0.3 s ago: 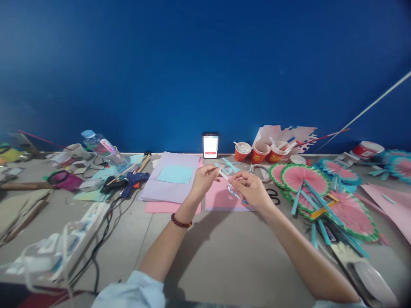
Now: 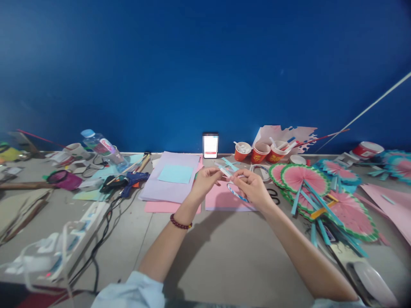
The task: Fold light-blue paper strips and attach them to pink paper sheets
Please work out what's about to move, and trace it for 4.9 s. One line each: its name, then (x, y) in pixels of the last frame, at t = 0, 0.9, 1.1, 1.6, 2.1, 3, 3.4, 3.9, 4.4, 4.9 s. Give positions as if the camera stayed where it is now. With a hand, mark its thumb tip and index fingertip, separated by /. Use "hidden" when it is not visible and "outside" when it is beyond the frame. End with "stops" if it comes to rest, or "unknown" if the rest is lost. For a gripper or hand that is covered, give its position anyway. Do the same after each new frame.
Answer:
light-blue paper strip: (235, 192) (237, 192) (237, 192) (238, 192) (238, 191) (237, 190) (236, 191) (232, 186) (230, 182) (230, 178)
white double-sided tape strip with backing: (227, 175) (228, 176) (228, 176) (228, 175) (228, 175) (228, 174) (227, 173) (224, 171) (224, 171) (223, 168)
left hand: (223, 173)/(227, 175) (223, 175)/(229, 176) (223, 175)/(229, 176) (223, 175)/(230, 177) (223, 174)/(228, 179) (224, 166)/(226, 177) (224, 166)/(226, 177) (220, 162)/(224, 171) (223, 165)/(220, 177) (229, 172)/(227, 179)

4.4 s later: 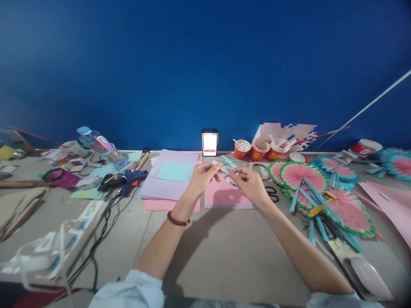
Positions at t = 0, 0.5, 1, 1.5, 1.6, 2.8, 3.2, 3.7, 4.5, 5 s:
light-blue paper strip: (229, 180) (229, 176) (228, 173) (228, 172) (229, 170) (227, 169) (226, 168) (225, 168) (223, 168) (221, 167)
white double-sided tape strip with backing: (223, 169) (222, 166) (221, 165) (220, 164) (221, 164) (219, 163) stops
left hand: (222, 163)/(219, 175) (229, 169)/(226, 177) (228, 167)/(225, 177) (228, 167)/(226, 177) (231, 171)/(228, 177) (228, 167)/(227, 172) (230, 169)/(228, 174) (230, 167)/(227, 173) (231, 169)/(232, 171) (231, 168)/(228, 174)
right hand: (230, 173)/(231, 176) (231, 173)/(231, 174) (230, 172)/(233, 170) (231, 172)/(233, 169) (232, 173)/(234, 169) stops

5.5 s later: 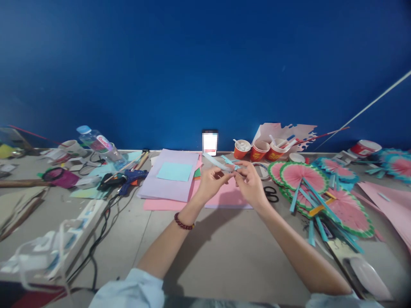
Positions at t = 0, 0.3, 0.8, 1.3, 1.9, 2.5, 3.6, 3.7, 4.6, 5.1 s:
light-blue paper strip: (221, 166) (219, 165) (219, 163) (218, 162) (214, 165) (213, 163) (217, 159) (217, 160) (216, 164) (212, 166)
left hand: (236, 175)/(235, 172) (231, 169)/(231, 169) (231, 171)/(230, 174) (229, 168)/(227, 174) (231, 170)/(230, 175) (231, 169)/(231, 171) (230, 170)/(226, 176) (230, 170)/(225, 176) (235, 174)/(230, 177) (236, 175)/(230, 180)
right hand: (234, 172)/(235, 166) (232, 173)/(233, 168) (232, 174)/(234, 167) (232, 172)/(234, 167) (234, 175)/(233, 167) (235, 173)/(233, 166) (230, 174)/(228, 173) (230, 174)/(227, 176) (235, 176)/(232, 180) (236, 176)/(235, 181)

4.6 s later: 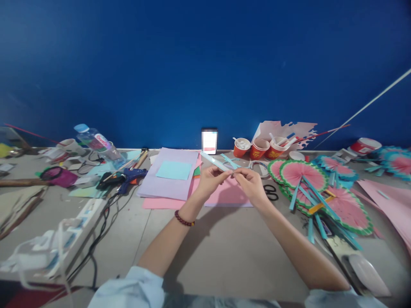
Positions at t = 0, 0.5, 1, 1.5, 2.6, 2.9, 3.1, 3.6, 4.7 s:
light-blue paper strip: (215, 163) (212, 164) (211, 166) (211, 164) (209, 155) (212, 157) (218, 160) (222, 162) (223, 167)
white double-sided tape strip with backing: (215, 163) (212, 164) (211, 166) (211, 164) (209, 155) (212, 157) (218, 160) (222, 162) (223, 167)
left hand: (234, 173)/(230, 175) (235, 174)/(230, 178) (235, 174)/(228, 179) (233, 175)/(229, 177) (224, 165)/(221, 159) (228, 171)/(222, 160) (230, 178)/(228, 166) (234, 185)/(232, 177) (222, 167)/(221, 168)

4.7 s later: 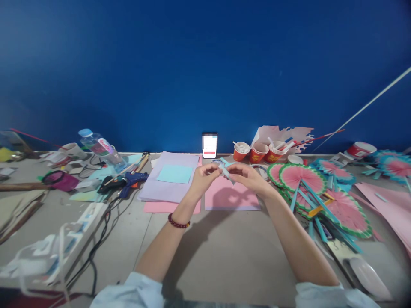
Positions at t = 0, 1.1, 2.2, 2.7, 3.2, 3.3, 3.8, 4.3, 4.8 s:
light-blue paper strip: (224, 170) (233, 193) (228, 169) (218, 156) (204, 151) (199, 153) stops
white double-sided tape strip with backing: (224, 170) hidden (232, 165) (236, 155) (241, 153) (243, 155) (250, 152) (243, 144) hidden
left hand: (223, 171)/(222, 172) (224, 172)/(228, 174) (223, 169)/(225, 172) (201, 157)/(202, 159) (186, 153)/(187, 154) (185, 152)/(186, 154) (187, 152)/(188, 154) stops
right hand: (228, 176)/(224, 172) (229, 170)/(223, 170) (235, 162)/(234, 165) (250, 153)/(247, 157) (261, 154)/(264, 154) (262, 154)/(264, 155) (256, 152)/(258, 153) (246, 143)/(246, 141) (240, 149)/(236, 149)

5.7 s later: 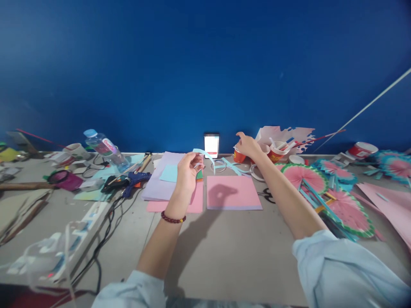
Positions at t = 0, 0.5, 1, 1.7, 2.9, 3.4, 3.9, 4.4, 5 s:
light-blue paper strip: (207, 155) (207, 155) (207, 155) (205, 154) (208, 159) (213, 164) (210, 165) (211, 165) (214, 167)
left hand: (196, 153)/(197, 155) (196, 153)/(197, 157) (197, 153)/(197, 157) (196, 153)/(198, 156) (220, 166)/(219, 157) (225, 174)/(226, 164) (220, 170)/(220, 165) (223, 173)/(224, 167) (219, 171)/(220, 169)
right hand: (240, 143)/(237, 135) (242, 146)/(237, 145) (240, 144)/(235, 146) (234, 141)/(232, 141) (220, 171)/(218, 159) (226, 173)/(220, 157) (225, 173)/(222, 157) (225, 175)/(220, 160) (226, 176)/(221, 168)

